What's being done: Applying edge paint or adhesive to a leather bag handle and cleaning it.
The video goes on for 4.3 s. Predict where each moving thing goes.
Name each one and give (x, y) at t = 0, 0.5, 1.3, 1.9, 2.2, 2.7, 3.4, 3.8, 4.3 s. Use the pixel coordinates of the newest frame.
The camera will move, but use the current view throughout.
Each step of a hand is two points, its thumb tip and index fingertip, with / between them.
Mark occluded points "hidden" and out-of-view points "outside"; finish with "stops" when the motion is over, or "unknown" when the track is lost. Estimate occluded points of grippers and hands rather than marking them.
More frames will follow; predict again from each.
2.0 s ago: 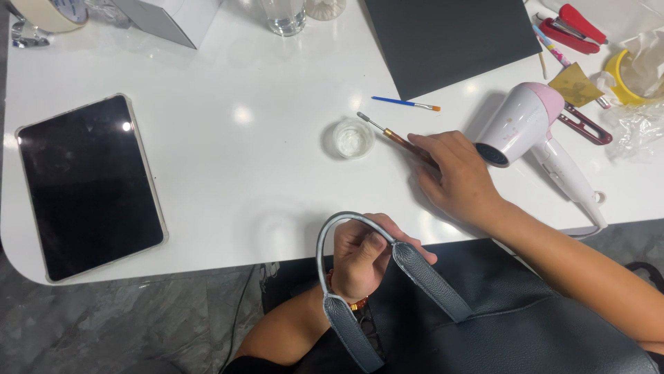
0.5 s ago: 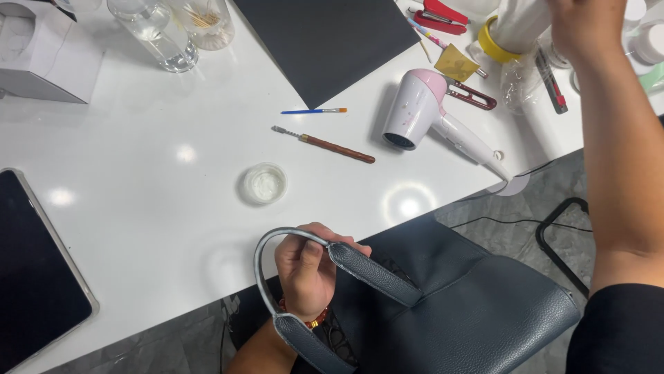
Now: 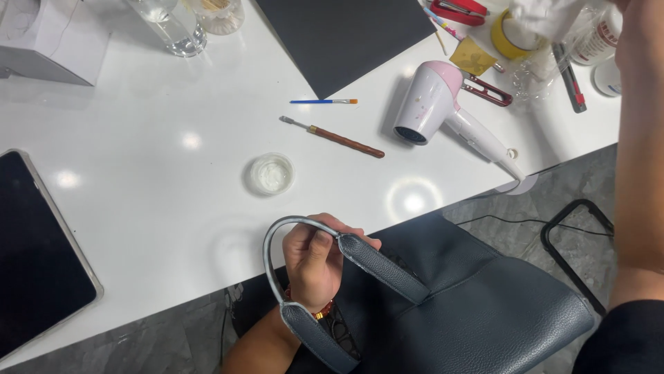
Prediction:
dark blue leather bag: (462, 301) (423, 315) (427, 321) (391, 337) (379, 330) (371, 334) (377, 328) stops
white tissue: hidden (507, 169) (436, 230) (400, 268) (408, 273) (394, 276) (423, 268) (382, 280) (385, 282)
left hand: (324, 229)/(345, 230) (327, 237)/(352, 236) (335, 239)/(356, 239) (352, 246)/(367, 237) (348, 244)/(361, 234) (353, 250)/(368, 245) (346, 245)/(360, 236) (346, 242)/(359, 233) (343, 238)/(355, 230)

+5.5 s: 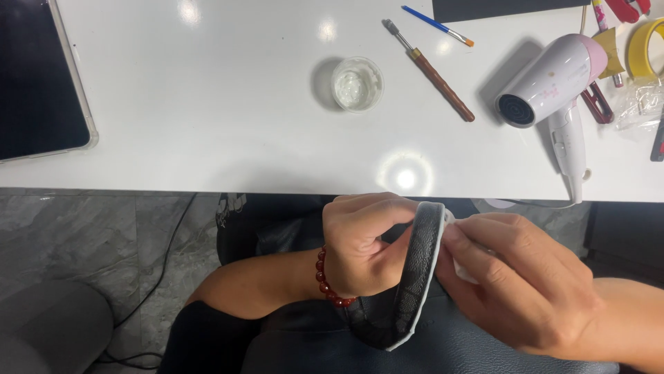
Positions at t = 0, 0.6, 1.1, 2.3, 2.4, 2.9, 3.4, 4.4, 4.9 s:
dark blue leather bag: (431, 332) (425, 325) (434, 314) (422, 322) (421, 321) (415, 327) (413, 324) (404, 327) (421, 312)
white tissue: (462, 265) (456, 270) (476, 230) (435, 243) (447, 229) (450, 233) (453, 226) (448, 233) (445, 237)
left hand: (439, 222)/(434, 212) (426, 211)/(422, 205) (419, 193)/(414, 201) (426, 208)/(424, 199) (431, 209)/(429, 198) (422, 207)/(420, 200) (425, 199)/(421, 195) (433, 192)/(421, 192) (435, 194)/(426, 187)
right hand: (432, 239)/(450, 224) (448, 273)/(455, 257) (492, 212)/(474, 200) (463, 249)/(451, 240) (472, 242)/(458, 231) (440, 268)/(436, 254) (439, 258)/(432, 241) (442, 235)/(442, 225) (433, 244)/(439, 244)

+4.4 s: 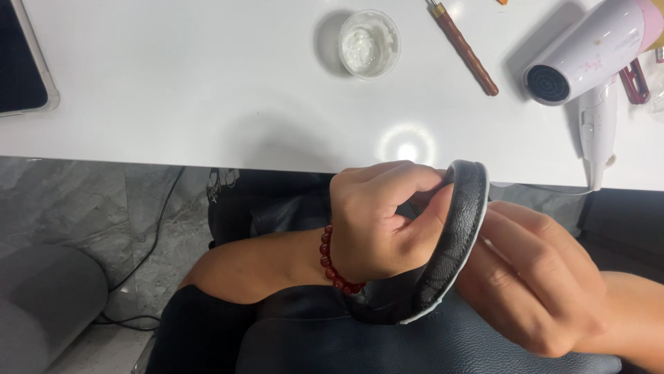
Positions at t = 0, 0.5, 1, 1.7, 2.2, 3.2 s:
dark blue leather bag: (415, 330) (420, 319) (424, 310) (418, 313) (419, 313) (474, 288)
white tissue: (466, 229) (463, 232) (483, 251) (473, 228) (486, 217) outside
left hand: (457, 185)/(442, 184) (458, 186)/(449, 177) (452, 170)/(445, 176) (464, 179)/(457, 179) (458, 191)/(453, 189) (401, 151)/(409, 121)
right hand: (460, 231)/(464, 222) (448, 239)/(456, 241) (469, 270)/(496, 256) (459, 236)/(474, 237) (462, 224)/(485, 224) outside

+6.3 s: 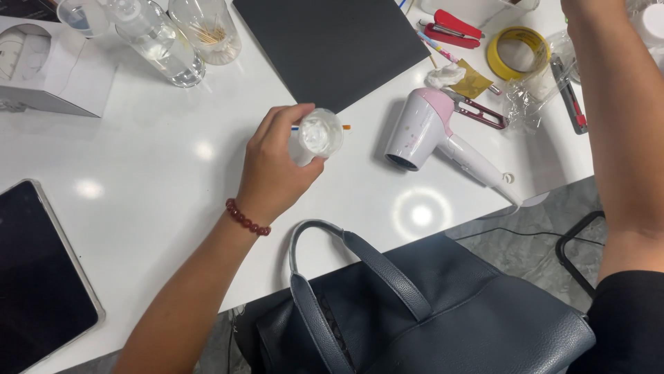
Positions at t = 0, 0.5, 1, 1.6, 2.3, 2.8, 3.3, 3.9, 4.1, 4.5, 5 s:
wooden-handled edge paint applicator: hidden hidden (454, 20) (368, 138) (350, 195) (350, 202) (350, 208) (405, 191) (365, 183) (364, 212) (363, 190)
small clear cup of white paste: (319, 134) (368, 57) (396, 59) (303, 162) (293, 206) (302, 211) (300, 214) (297, 210) (300, 211) (296, 213) (289, 210)
left hand: (320, 154)/(309, 108) (371, 82)/(360, 26) (387, 84)/(373, 9) (301, 183)/(269, 132) (295, 227)/(262, 183) (299, 236)/(276, 193) (301, 236)/(272, 194) (300, 237)/(273, 196) (301, 239)/(277, 192) (299, 233)/(275, 195) (295, 228)/(270, 193)

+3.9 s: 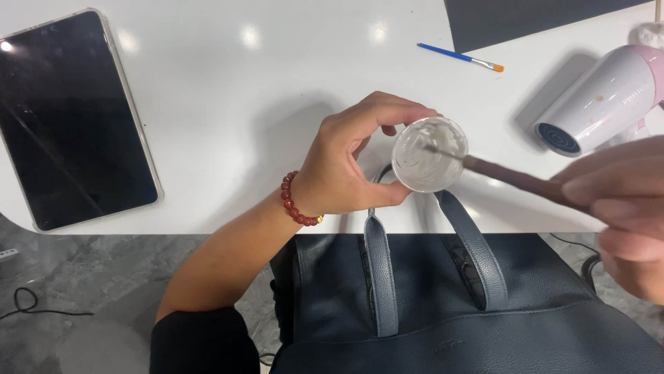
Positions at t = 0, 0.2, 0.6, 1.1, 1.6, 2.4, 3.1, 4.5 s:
wooden-handled edge paint applicator: (519, 181) (525, 159) (518, 194) (529, 167) (518, 192) (517, 166) (517, 167) (526, 140)
small clear cup of white paste: (430, 155) (432, 157) (428, 159) (421, 152) (422, 155) (420, 153) (421, 150) (420, 132)
left hand: (415, 187)/(423, 126) (415, 190)/(427, 124) (417, 182)/(432, 127) (414, 174)/(426, 122) (420, 178)/(422, 131) (432, 176)/(420, 138) (433, 170)/(421, 131) (427, 156)/(421, 103)
right hand: (578, 229)/(580, 224) (630, 184)/(601, 178) (553, 238)/(565, 211) (606, 209)/(604, 205) (600, 236)/(590, 228) (589, 191)/(590, 185) (591, 193)/(588, 175) (593, 146)/(590, 126)

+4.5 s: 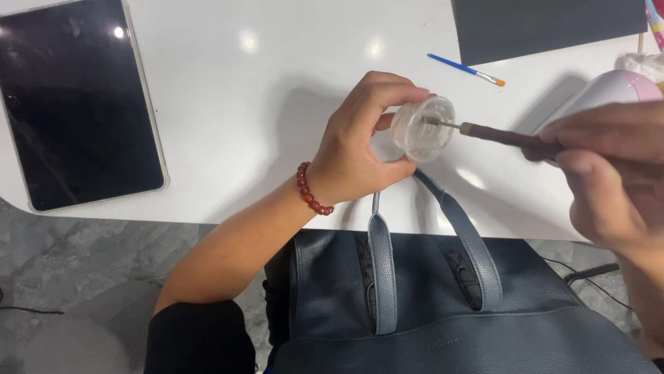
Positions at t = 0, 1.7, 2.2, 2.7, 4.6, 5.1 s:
wooden-handled edge paint applicator: (519, 140) (480, 78) (470, 74) (473, 64) (472, 59) (462, 58)
small clear cup of white paste: (423, 129) (454, 125) stops
left hand: (427, 153)/(427, 100) (487, 97)/(486, 85) (476, 93)/(478, 81) (479, 84)/(476, 66) (481, 73)/(484, 60) (472, 74)/(470, 58)

